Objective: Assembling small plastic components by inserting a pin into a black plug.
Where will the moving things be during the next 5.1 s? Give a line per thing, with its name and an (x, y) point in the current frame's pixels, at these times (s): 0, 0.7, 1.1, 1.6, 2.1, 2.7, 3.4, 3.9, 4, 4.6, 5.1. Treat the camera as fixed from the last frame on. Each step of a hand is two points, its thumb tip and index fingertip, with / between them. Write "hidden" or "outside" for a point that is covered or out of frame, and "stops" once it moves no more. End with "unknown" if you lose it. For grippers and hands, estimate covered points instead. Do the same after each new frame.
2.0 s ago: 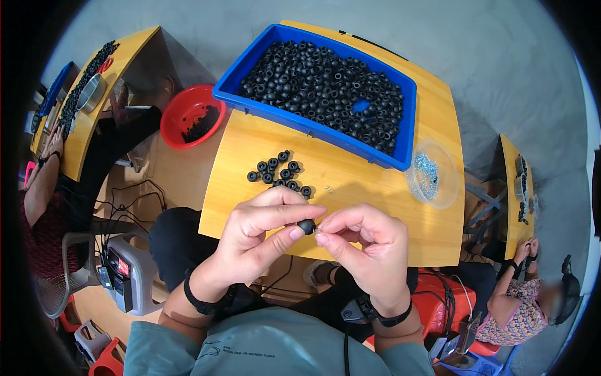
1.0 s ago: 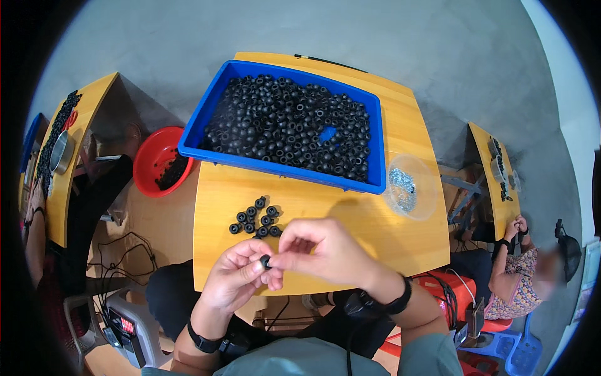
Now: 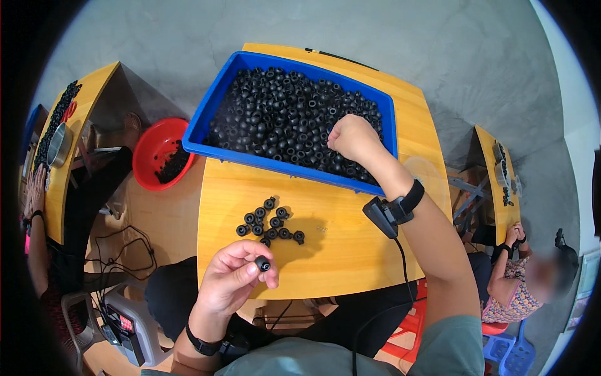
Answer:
black plastic ball housing: (263, 263) (255, 259) (256, 253) (257, 248) (261, 244) (260, 244) (254, 258) (270, 261) (275, 264) (274, 268) (279, 274)
black plastic plunger pin: hidden hidden hidden hidden hidden hidden (308, 230) (295, 270) (295, 270) (287, 274) (291, 278)
small metal spring: (266, 266) (259, 261) (260, 254) (260, 251) (264, 246) (263, 246) (258, 259) (274, 262) (280, 266) hidden hidden
left hand: (253, 264)/(266, 256) (245, 261)/(261, 250) (246, 255)/(262, 244) (247, 249)/(262, 240) (251, 244)/(266, 236) (250, 246)/(264, 235) (242, 259)/(262, 247) (259, 266)/(276, 252) (264, 269)/(280, 253) (273, 274)/(277, 258) (281, 281)/(285, 268)
right hand: (335, 142)/(334, 143) (334, 138)/(336, 138) (334, 152)/(337, 158) (341, 138)/(350, 141) (345, 134)/(354, 136) (332, 141)/(343, 137) (310, 235)/(314, 223) (295, 280)/(290, 263) (293, 279)/(292, 262) (284, 281)/(290, 267) (292, 288)/(294, 272)

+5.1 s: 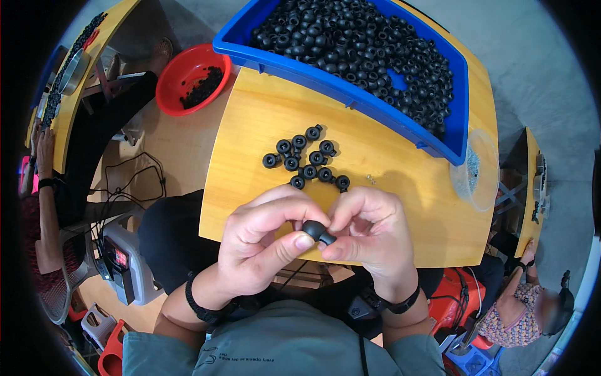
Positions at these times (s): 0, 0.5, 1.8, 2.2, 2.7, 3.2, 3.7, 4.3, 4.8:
black plastic ball housing: (313, 230) (318, 258) (328, 242) (332, 246) (273, 204) (277, 182) (285, 186) stops
black plastic ball housing: hidden hidden hidden hidden hidden hidden hidden (381, 67) (413, 237)
black plastic plunger pin: (327, 239) (332, 268) (339, 245) (344, 247) (283, 199) hidden hidden hidden hidden
small metal spring: (370, 179) (370, 179) (370, 179) (370, 179) (370, 179) (368, 179) (387, 176) (413, 173) (430, 258)
left hand: (314, 241)/(322, 224) (324, 280)/(332, 259) (342, 260)/(337, 231) (325, 259)/(331, 228) (279, 219)/(274, 191) (276, 197)/(269, 179) (390, 71)/(388, 64) (377, 76)/(379, 69) (403, 226)/(415, 231)
right hand: (325, 254)/(333, 230) (331, 289)/(305, 255) (358, 245)/(313, 261) (366, 241)/(310, 258) (357, 211)/(325, 200) (365, 185)/(371, 176) (366, 190)/(375, 189) (410, 181)/(414, 169) (429, 264)/(438, 247)

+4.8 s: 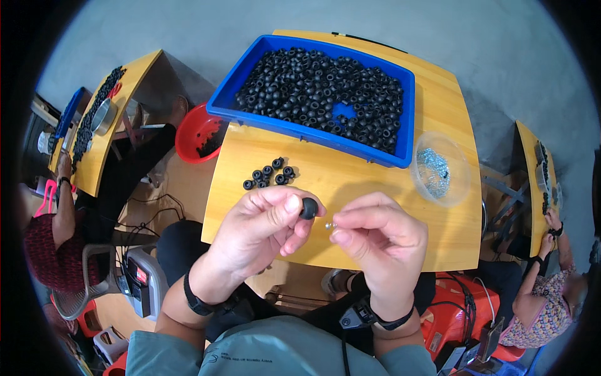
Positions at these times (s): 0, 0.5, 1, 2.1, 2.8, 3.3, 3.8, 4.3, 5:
black plastic ball housing: (308, 208) (312, 225) (313, 225) (252, 189) (251, 197) (255, 207) (259, 215) (261, 221) (239, 225)
black plastic plunger pin: hidden hidden hidden hidden (282, 204) (265, 215) (269, 219) (270, 225) (246, 231)
small metal spring: (330, 226) (328, 224) hidden (257, 192) (257, 201) hidden hidden hidden hidden
left hand: (287, 195)/(318, 207) (318, 240)/(317, 212) (317, 241)/(319, 210) (246, 193)/(264, 175) (241, 199)/(258, 185) (249, 213)/(262, 192) (255, 221)/(262, 206) (258, 230)/(269, 216) (265, 260)/(272, 214)
right hand: (335, 234)/(334, 216) (335, 233)/(339, 222) (319, 234)/(325, 224) (349, 106)/(353, 106) (282, 215)/(277, 193) (262, 228)/(268, 209) (269, 230)/(276, 215) (272, 225)/(260, 226) (248, 239)/(235, 223)

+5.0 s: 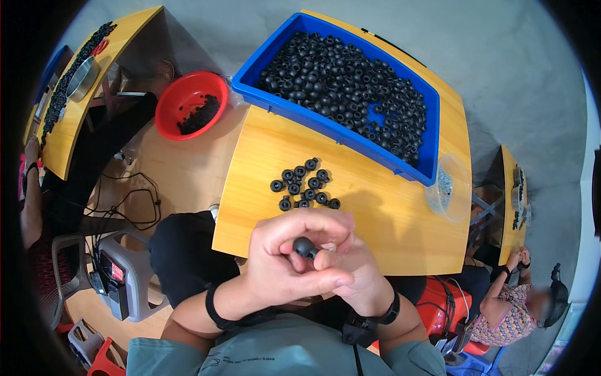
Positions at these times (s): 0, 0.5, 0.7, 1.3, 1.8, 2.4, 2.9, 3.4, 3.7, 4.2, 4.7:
black plastic ball housing: (303, 246) (311, 244) (321, 247) (326, 241) (286, 191) hidden hidden hidden hidden hidden hidden
black plastic ball housing: hidden hidden hidden hidden hidden hidden hidden hidden hidden (376, 104) (409, 130)
black plastic plunger pin: (315, 254) (327, 249) (332, 248) (335, 241) hidden hidden hidden hidden hidden hidden hidden
left hand: (348, 287)/(342, 234) (343, 258)/(334, 240) (331, 266)/(329, 227) (326, 253)/(327, 226) (286, 200)/(281, 169) (316, 198)/(312, 149) (326, 233)/(330, 184) (336, 227)/(336, 181) (355, 168)/(357, 137) (374, 108)/(374, 103) (410, 139)/(406, 128)
right hand: (324, 266)/(292, 242) (328, 245)/(306, 238) (346, 243)/(303, 254) (352, 241)/(313, 243) (388, 210)/(371, 197) (449, 231)/(442, 221) (433, 189)/(434, 187) (435, 190)/(435, 185) (435, 190)/(433, 185) (440, 191)/(441, 186) (452, 196)/(449, 190)

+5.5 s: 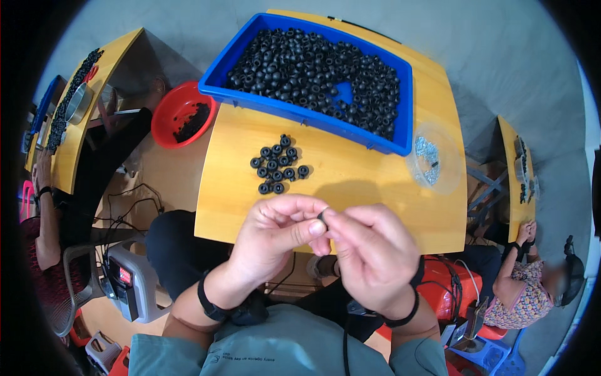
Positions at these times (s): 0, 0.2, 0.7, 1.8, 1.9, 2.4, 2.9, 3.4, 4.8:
black plastic ball housing: (322, 219) (304, 208) (271, 174) (274, 193) (275, 194) (282, 204) (282, 215) (293, 236) (303, 212)
black plastic plunger pin: hidden hidden hidden (308, 196) (309, 198) (296, 205) (294, 219) (302, 243) hidden
small metal spring: (357, 165) (334, 167) (272, 175) (277, 196) (279, 196) (289, 206) hidden hidden hidden
left hand: (316, 225)/(329, 209) (297, 211)/(308, 196) (257, 170)/(275, 171) (260, 196)/(280, 184) (262, 197)/(281, 185) (277, 215)/(283, 190) (280, 226)/(288, 205) (289, 244)/(299, 234) (276, 229)/(277, 179)
right hand: (337, 232)/(334, 209) (306, 222)/(310, 193) (353, 90)/(356, 91) (312, 208)/(307, 187) (312, 211)/(308, 190) (294, 216)/(302, 208) (290, 228)/(303, 215) (301, 249)/(290, 220) (296, 227)/(297, 207)

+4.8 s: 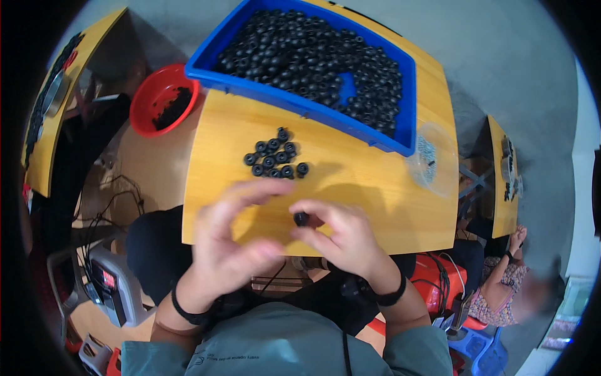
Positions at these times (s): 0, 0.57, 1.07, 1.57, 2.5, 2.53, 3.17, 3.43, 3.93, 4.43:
black plastic ball housing: hidden hidden hidden hidden (326, 180) (326, 179) (332, 193) (330, 197) (328, 205) (341, 225)
small metal spring: hidden hidden hidden hidden hidden hidden hidden hidden (425, 157) (361, 229)
left hand: (284, 252)/(279, 188) (244, 173)/(243, 160) (329, 77)/(332, 73) (336, 83)/(335, 74) (325, 178)/(331, 171) (324, 176)/(331, 171) (328, 195)/(338, 180) (331, 202)/(340, 190) (329, 206)/(335, 201) (341, 237)/(350, 210)
right hand: (294, 235)/(295, 213) (416, 170)/(417, 164) (409, 159)/(414, 153) (414, 162)/(411, 155) (413, 171)/(417, 165) (415, 170)/(418, 164) (437, 167)/(436, 156) (427, 150)/(427, 145) (429, 159)/(428, 154) (372, 230)/(370, 220)

